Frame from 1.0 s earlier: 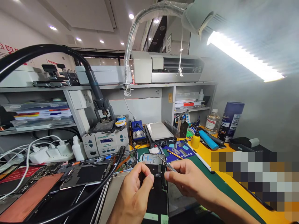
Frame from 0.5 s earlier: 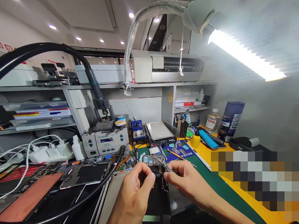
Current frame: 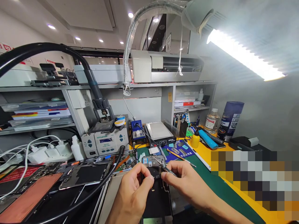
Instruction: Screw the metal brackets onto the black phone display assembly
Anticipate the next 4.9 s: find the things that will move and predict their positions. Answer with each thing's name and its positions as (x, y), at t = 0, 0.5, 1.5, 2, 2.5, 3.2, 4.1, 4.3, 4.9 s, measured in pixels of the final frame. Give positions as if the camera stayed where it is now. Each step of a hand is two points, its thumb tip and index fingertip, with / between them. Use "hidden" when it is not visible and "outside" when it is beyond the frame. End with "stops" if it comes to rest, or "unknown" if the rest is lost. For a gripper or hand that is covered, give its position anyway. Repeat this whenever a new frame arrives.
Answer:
black phone display assembly: (157, 190) (158, 190) (153, 189) (151, 190) (150, 189) (150, 193) (150, 195) (151, 195) (154, 194)
precision screwdriver: (167, 170) (167, 167) (177, 164) (175, 163) (173, 162) (173, 165) (168, 169) stops
left hand: (151, 172)/(149, 184) (158, 171)/(156, 180) (148, 167)/(150, 169) (151, 167)/(149, 169) (149, 165)/(150, 170) (153, 167)/(147, 169) (153, 171)/(144, 173) (153, 171)/(146, 173) (154, 173)/(150, 173)
right hand: (161, 173)/(169, 182) (162, 173)/(173, 183) (165, 168)/(173, 176) (163, 167)/(175, 174) (163, 168)/(175, 174) (164, 170)/(175, 177) (158, 176)/(170, 181) (158, 175)/(169, 180) (159, 173)/(171, 181)

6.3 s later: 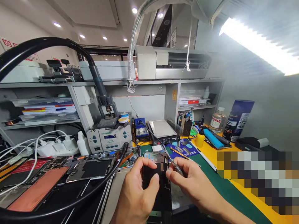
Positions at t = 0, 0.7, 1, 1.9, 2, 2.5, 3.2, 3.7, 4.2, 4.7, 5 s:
black phone display assembly: (159, 190) (157, 192) (157, 191) (138, 185) (134, 186) (138, 192) (142, 198) stops
precision screwdriver: (176, 166) (176, 166) (174, 167) (180, 154) (185, 168) (178, 180) (177, 171) stops
left hand: (160, 171)/(155, 170) (159, 169)/(154, 170) (156, 169)/(154, 168) (146, 160)/(142, 158) (144, 160)/(141, 157) (147, 167)/(145, 165) (152, 167)/(157, 170) (154, 170)/(158, 171) (154, 168)/(156, 172) stops
right hand: (166, 172)/(173, 178) (164, 171)/(173, 178) (165, 171)/(176, 180) (174, 155)/(176, 168) (175, 160)/(176, 172) (175, 182)/(171, 184) (168, 171)/(169, 177) stops

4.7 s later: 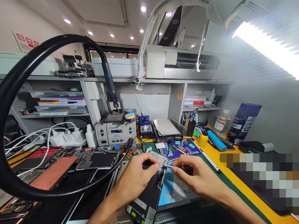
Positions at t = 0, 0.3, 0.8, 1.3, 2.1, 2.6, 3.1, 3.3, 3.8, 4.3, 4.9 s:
black phone display assembly: (149, 188) (150, 188) (149, 188) (145, 183) (147, 182) stops
precision screwdriver: (181, 167) (181, 167) (181, 168) (189, 163) (185, 166) (184, 166) stops
left hand: (159, 163)/(160, 167) (159, 163)/(159, 167) (159, 163)/(160, 167) (156, 154)/(152, 161) (159, 154)/(148, 163) (159, 156)/(148, 163) stops
right hand: (172, 167)/(172, 172) (172, 167)/(172, 172) (172, 168)/(172, 173) (179, 161)/(178, 166) (180, 167)/(177, 168) (179, 167)/(175, 168) (179, 167)/(175, 168) (179, 167)/(175, 168) (178, 168)/(174, 167) (177, 168)/(175, 168) (177, 169)/(174, 169)

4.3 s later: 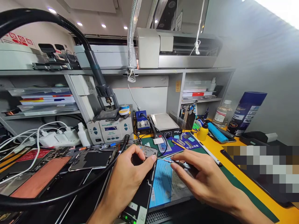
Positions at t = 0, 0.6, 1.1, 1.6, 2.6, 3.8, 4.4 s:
black phone display assembly: (142, 185) (142, 185) (142, 185) (142, 185) (142, 187) (137, 187) (138, 190)
right hand: (175, 165)/(172, 165) (174, 166)/(171, 167) (174, 167)/(171, 168) (174, 167)/(172, 169) (174, 169)/(173, 175) (174, 167)/(172, 173) (174, 167)/(171, 170)

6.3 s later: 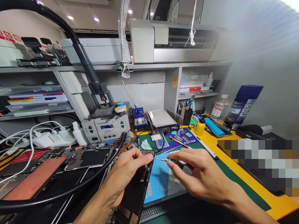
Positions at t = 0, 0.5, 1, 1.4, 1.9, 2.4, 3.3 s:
left hand: (152, 152)/(142, 163) (152, 153)/(141, 165) (151, 153)/(140, 164) (152, 153)/(140, 162) (151, 152)/(140, 161) (148, 153)/(138, 160) (147, 151)/(137, 159)
right hand: (172, 165)/(167, 165) (172, 165)/(167, 165) (171, 164)/(167, 164) (171, 165)/(167, 165) (168, 164)/(168, 162) (167, 163)/(172, 168) (165, 161)/(169, 166)

